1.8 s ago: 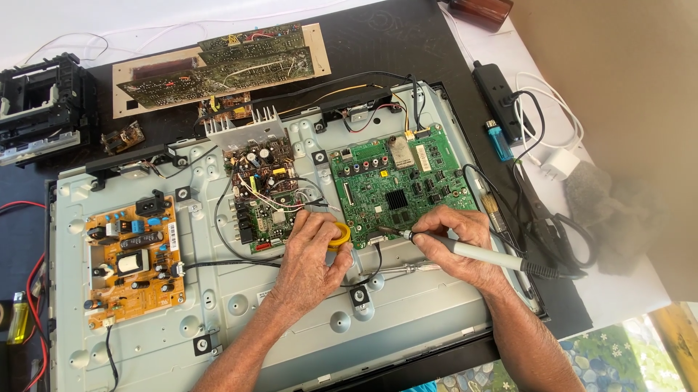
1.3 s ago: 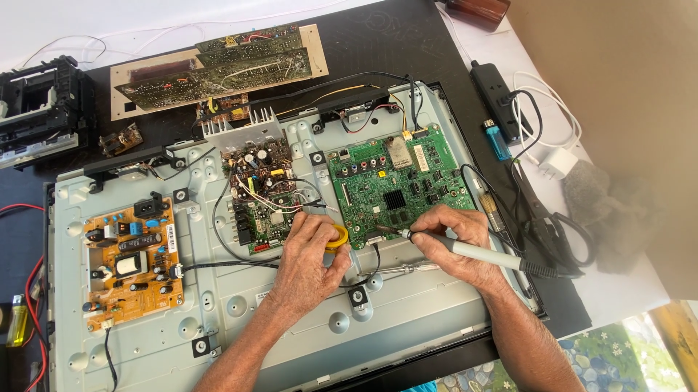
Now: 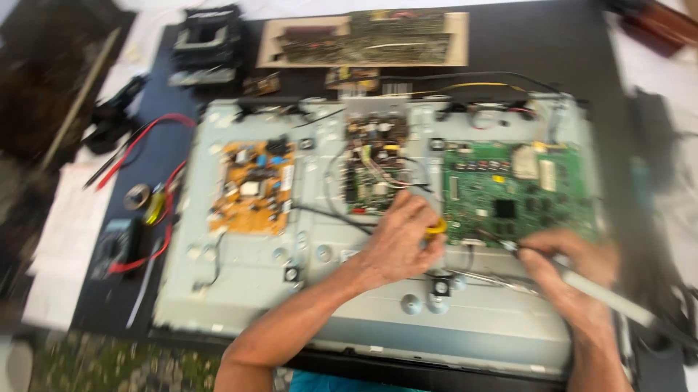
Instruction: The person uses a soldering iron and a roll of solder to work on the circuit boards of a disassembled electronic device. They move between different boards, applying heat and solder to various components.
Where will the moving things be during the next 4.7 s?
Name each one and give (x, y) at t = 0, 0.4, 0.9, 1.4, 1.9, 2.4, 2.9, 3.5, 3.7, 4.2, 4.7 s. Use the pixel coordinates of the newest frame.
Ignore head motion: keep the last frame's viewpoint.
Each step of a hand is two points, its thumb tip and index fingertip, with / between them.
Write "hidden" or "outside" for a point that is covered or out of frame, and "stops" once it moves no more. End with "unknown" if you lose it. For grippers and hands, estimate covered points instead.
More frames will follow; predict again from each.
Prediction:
gray soldering iron: (580, 282) (568, 275) (570, 272) (574, 272) (567, 273) (581, 283) (567, 279) stops
left hand: (433, 235)/(432, 234) (433, 232)/(432, 225) (433, 232)/(432, 224) (427, 234)/(427, 228) (425, 233)/(422, 226) (429, 238)/(425, 225) (433, 234)/(432, 213) stops
right hand: (525, 250)/(527, 247) (520, 244)/(524, 239) (527, 248)/(528, 237) (530, 247)/(532, 238) (525, 245)/(528, 241) (522, 245)/(527, 239) (518, 242)/(522, 240) stops

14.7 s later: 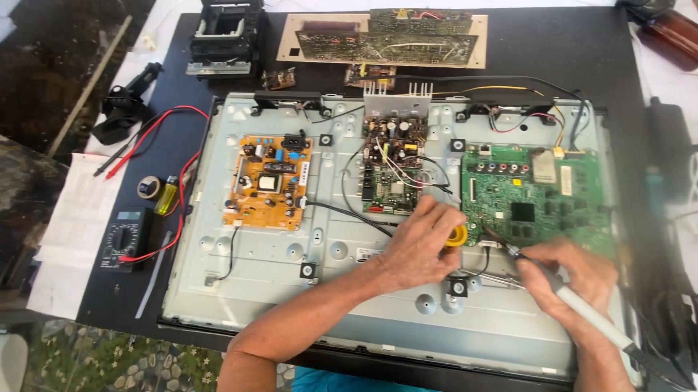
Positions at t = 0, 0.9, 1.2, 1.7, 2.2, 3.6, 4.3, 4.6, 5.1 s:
left hand: (450, 246)/(458, 227) (445, 244)/(456, 228) (452, 248)/(457, 227) (454, 248)/(460, 226) (458, 248)/(463, 224) stops

